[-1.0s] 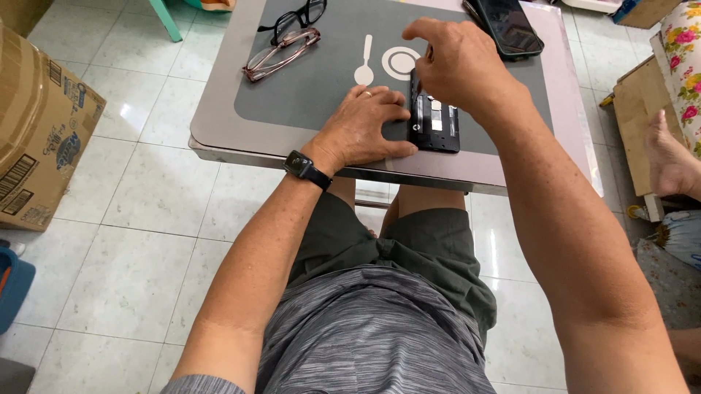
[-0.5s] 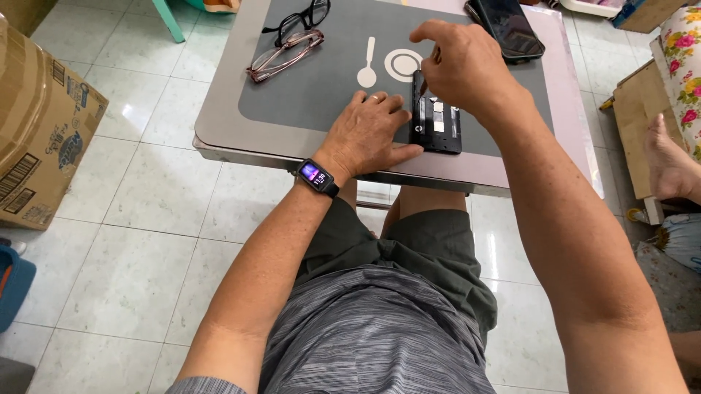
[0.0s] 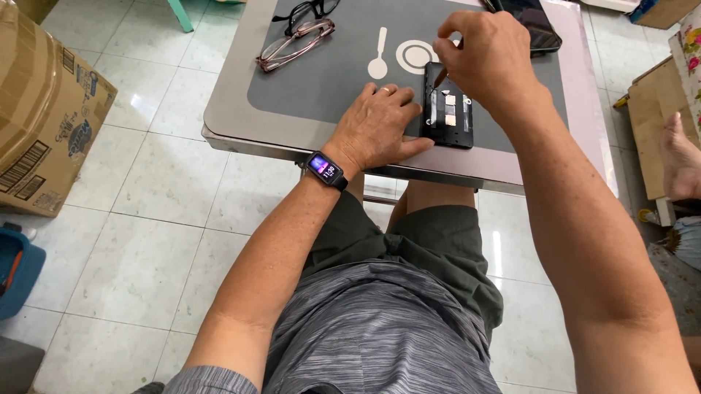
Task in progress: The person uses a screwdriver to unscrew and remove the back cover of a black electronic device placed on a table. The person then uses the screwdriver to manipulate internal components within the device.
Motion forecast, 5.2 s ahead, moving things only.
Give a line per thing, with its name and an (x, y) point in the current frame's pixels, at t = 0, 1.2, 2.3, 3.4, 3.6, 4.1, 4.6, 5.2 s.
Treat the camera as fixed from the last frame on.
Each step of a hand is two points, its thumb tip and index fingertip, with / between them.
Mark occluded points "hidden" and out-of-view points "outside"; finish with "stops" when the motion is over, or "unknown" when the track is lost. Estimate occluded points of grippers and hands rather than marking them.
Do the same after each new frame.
small precision screwdriver: (447, 66) (449, 58) (467, 32) (457, 33) stops
left hand: (431, 141)/(413, 116) (418, 140)/(422, 122) (417, 146)/(427, 117) (422, 145)/(427, 116) stops
right hand: (440, 39)/(445, 36) (457, 55)/(432, 24) (476, 10)/outside (457, 15)/(443, 0) stops

